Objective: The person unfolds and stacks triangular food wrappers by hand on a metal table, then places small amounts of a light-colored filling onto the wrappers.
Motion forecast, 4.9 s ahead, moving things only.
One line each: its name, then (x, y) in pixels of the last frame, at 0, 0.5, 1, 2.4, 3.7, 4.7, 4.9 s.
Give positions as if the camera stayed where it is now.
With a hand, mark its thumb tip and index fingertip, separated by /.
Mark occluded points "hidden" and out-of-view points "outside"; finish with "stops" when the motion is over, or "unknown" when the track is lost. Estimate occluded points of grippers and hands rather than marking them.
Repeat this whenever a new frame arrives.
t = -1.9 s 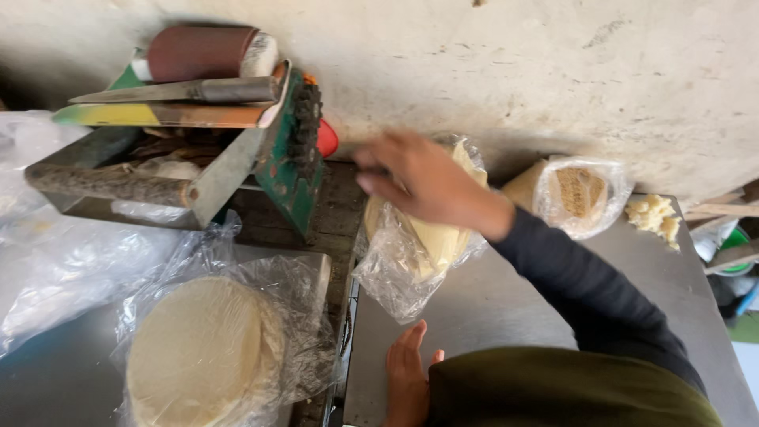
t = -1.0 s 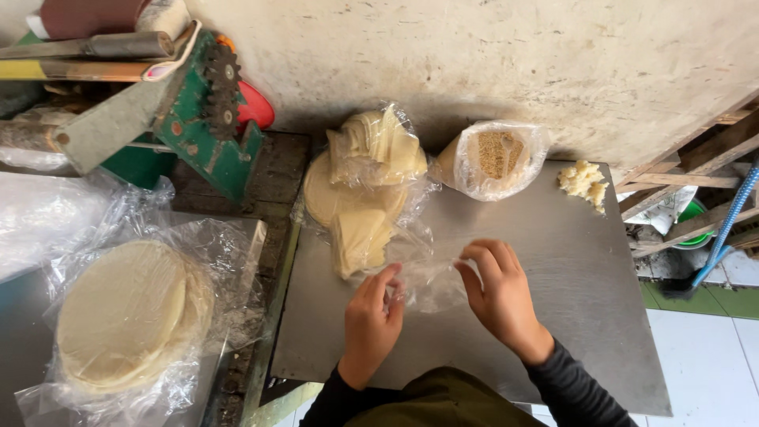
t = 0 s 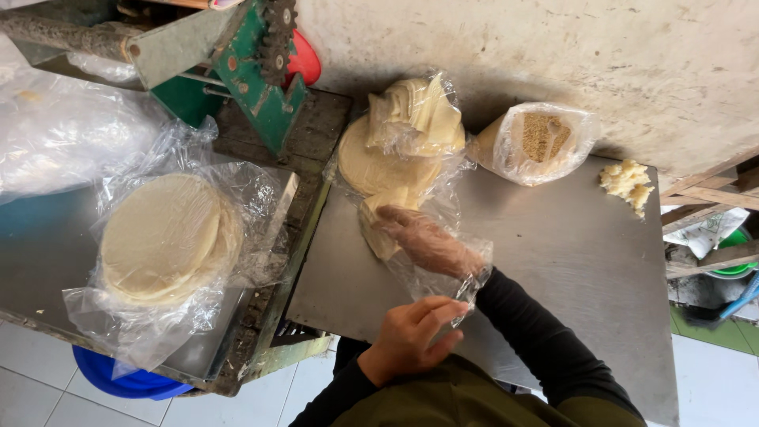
clear plastic bag: (441, 270) (450, 274) (445, 270) (443, 280) (386, 311) stops
small stack of triangular wrappers: (382, 216) (383, 218) (380, 219) (384, 223) (556, 311) (512, 225) (511, 226)
left hand: (456, 331)/(461, 309) (383, 241)/(362, 220) (385, 239)/(361, 217) (385, 238)/(358, 215) (479, 356)/(498, 299) (495, 237)/(503, 196) (494, 244)/(503, 197)
right hand: (388, 230)/(374, 219) (390, 262)/(383, 229) (389, 241)/(384, 226) (405, 235)/(398, 219) (591, 296)/(583, 286) (523, 255)/(518, 236) (521, 250)/(517, 241)

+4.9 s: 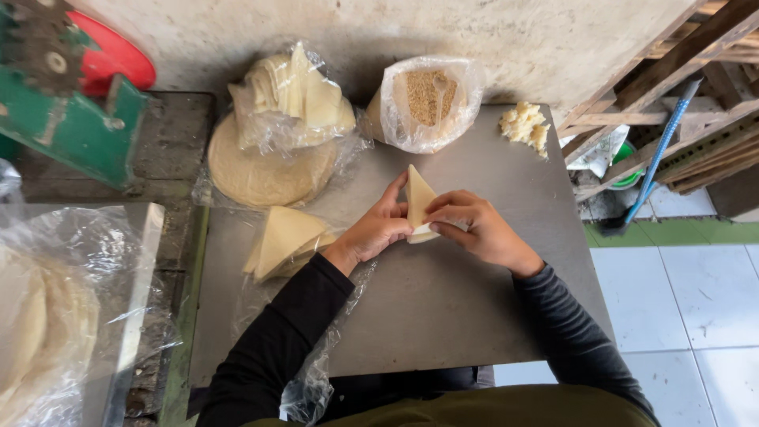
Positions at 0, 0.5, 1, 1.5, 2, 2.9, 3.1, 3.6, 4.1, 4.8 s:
small stack of triangular wrappers: (420, 205) (421, 206) (421, 210) (417, 205) (420, 211) (400, 193) (402, 195) (415, 210) (415, 209) (402, 197)
thin triangular wrapper: hidden hidden (426, 203) (423, 206) (451, 199) (444, 187) (445, 182) (445, 182) (445, 182) hidden
thin triangular wrapper: hidden hidden hidden hidden hidden hidden hidden (427, 211) (446, 195) (446, 195)
left hand: (408, 228)/(408, 173) (415, 237)/(411, 171) (425, 215)/(411, 169) (421, 211)/(405, 168) (424, 225)/(409, 167) (393, 203)/(377, 152) (396, 202)/(380, 155) (418, 217)/(400, 167) (414, 214)/(399, 166) (396, 200)/(378, 157)
right hand: (434, 230)/(428, 222) (438, 227)/(438, 224) (438, 216)/(435, 206) (439, 216)/(433, 218) (470, 186)/(454, 187) (439, 215)/(444, 212) (433, 215)/(435, 206) (428, 220)/(436, 201) (461, 190)/(455, 185) (462, 202)/(449, 192)

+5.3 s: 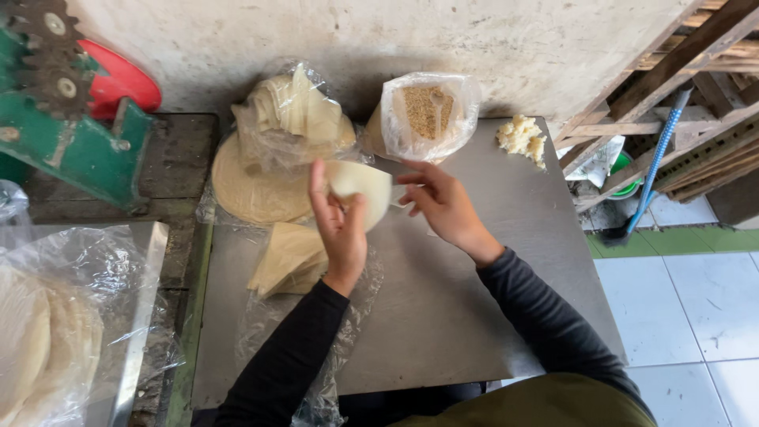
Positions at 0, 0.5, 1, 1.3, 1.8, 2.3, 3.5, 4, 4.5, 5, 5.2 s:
small stack of triangular wrappers: (359, 193) (356, 193) (380, 197) (416, 224) (422, 225) (417, 222) (397, 211) stops
thin triangular wrapper: hidden hidden hidden hidden (428, 238) (432, 231) (447, 206) (445, 212) (444, 211) (445, 208) (480, 191)
left hand: (358, 199)/(317, 162) (354, 196)/(316, 160) (373, 201)/(344, 160) (398, 223)/(395, 188) (421, 239)/(405, 186) (420, 233)/(402, 184) (397, 214)/(376, 177) stops
right hand: (414, 190)/(407, 163) (382, 211)/(383, 190) (396, 209)/(383, 191) (430, 260)/(423, 238) (439, 243)/(435, 241) (435, 251)/(436, 233) (448, 234)/(439, 226) (453, 234)/(449, 217) (448, 242)/(446, 235) (457, 216)/(457, 212) (504, 181)/(502, 178)

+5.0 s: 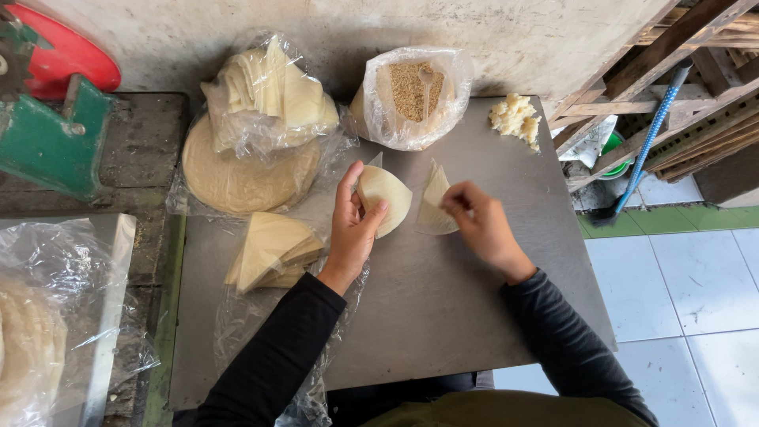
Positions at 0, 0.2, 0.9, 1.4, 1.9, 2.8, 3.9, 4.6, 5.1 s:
small stack of triangular wrappers: (384, 199) (385, 200) (385, 201) (386, 201) (404, 207) (413, 215) (411, 213) (395, 203) (396, 203)
thin triangular wrapper: (435, 198) (472, 179) (437, 202) (439, 203) (438, 197) (438, 197) (438, 197) hidden hidden
thin triangular wrapper: hidden hidden hidden hidden hidden hidden (425, 220) (444, 218) (442, 215)
left hand: (384, 202)/(361, 163) (385, 203)/(362, 164) (386, 204)/(364, 165) (387, 205)/(363, 165) (393, 218)/(378, 171) (411, 239)/(396, 177) (411, 228)/(395, 179) (392, 213)/(374, 169) (393, 213)/(373, 169)
right hand: (448, 206)/(448, 202) (497, 169)/(495, 166) (448, 231)/(438, 224) (450, 237)/(437, 230) (428, 244)/(431, 218) (430, 245)/(423, 236) (437, 220)/(438, 215) (450, 229)/(438, 222) (446, 245)/(430, 236)

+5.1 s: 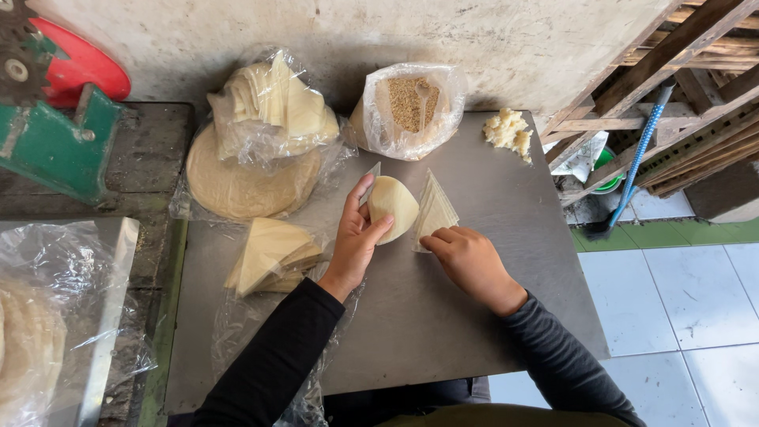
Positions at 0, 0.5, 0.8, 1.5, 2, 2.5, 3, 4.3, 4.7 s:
small stack of triangular wrappers: (393, 209) (394, 208) (402, 212) (411, 220) (390, 209) (392, 209) (394, 210) (413, 221) (396, 213)
thin triangular wrapper: hidden hidden hidden (416, 234) (465, 196) (433, 227) stops
thin triangular wrapper: hidden hidden hidden hidden hidden hidden hidden (420, 216) (460, 192)
left hand: (390, 218)/(372, 176) (390, 219)/(372, 176) (391, 228)/(379, 181) (411, 243)/(395, 186) (395, 220)/(370, 176) (394, 221)/(369, 175) (395, 220)/(372, 176) (416, 240)/(396, 185) (395, 220)/(374, 176)
right hand: (441, 251)/(426, 242) (437, 253)/(426, 247) (423, 247)/(435, 226) (422, 246)/(419, 237) (482, 192)/(485, 188) (437, 256)/(430, 250) (434, 259)/(430, 254) (421, 258)/(426, 237) (482, 197)/(479, 186)

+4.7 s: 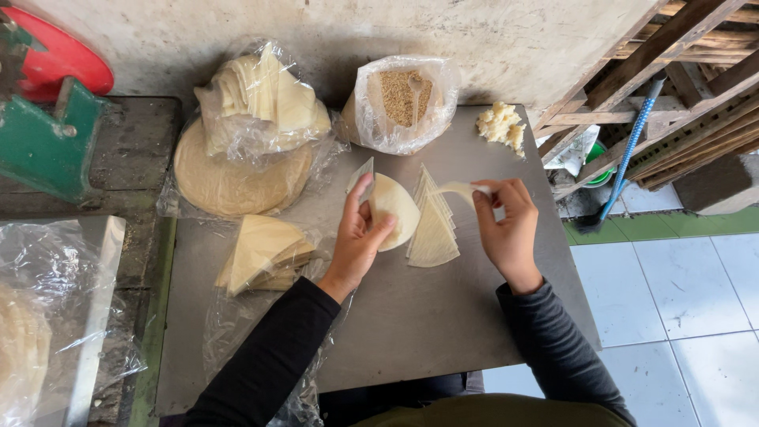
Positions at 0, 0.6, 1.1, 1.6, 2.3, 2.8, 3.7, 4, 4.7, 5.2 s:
small stack of triangular wrappers: (394, 211) (389, 209) (393, 211) (414, 229) (415, 229) (330, 189) (407, 230) (410, 234) (388, 219) (384, 220)
thin triangular wrapper: (460, 191) (430, 232) (428, 254) (428, 254) (428, 254) (428, 254) (428, 254) (428, 254) (428, 254) hidden
torn wrapper piece: hidden hidden hidden hidden (421, 229) (415, 189) (334, 196) stops
thin triangular wrapper: hidden hidden hidden hidden hidden hidden (415, 242) (424, 231) (441, 231) (433, 238)
left hand: (393, 218)/(371, 174) (386, 215)/(363, 172) (395, 223)/(368, 174) (413, 249)/(396, 187) (415, 249)/(399, 186) (345, 203)/(294, 173) (407, 250)/(389, 192) (413, 246)/(394, 192) (388, 224)/(347, 181) (391, 224)/(351, 180)
right hand: (480, 195)/(477, 184) (431, 262)/(431, 258) (417, 273)/(428, 250) (430, 246)/(434, 234) (429, 232)/(437, 207) (430, 194)/(435, 191) (429, 255)/(423, 245) (432, 233)/(431, 227) (444, 241)/(444, 235) (434, 265)/(431, 257)

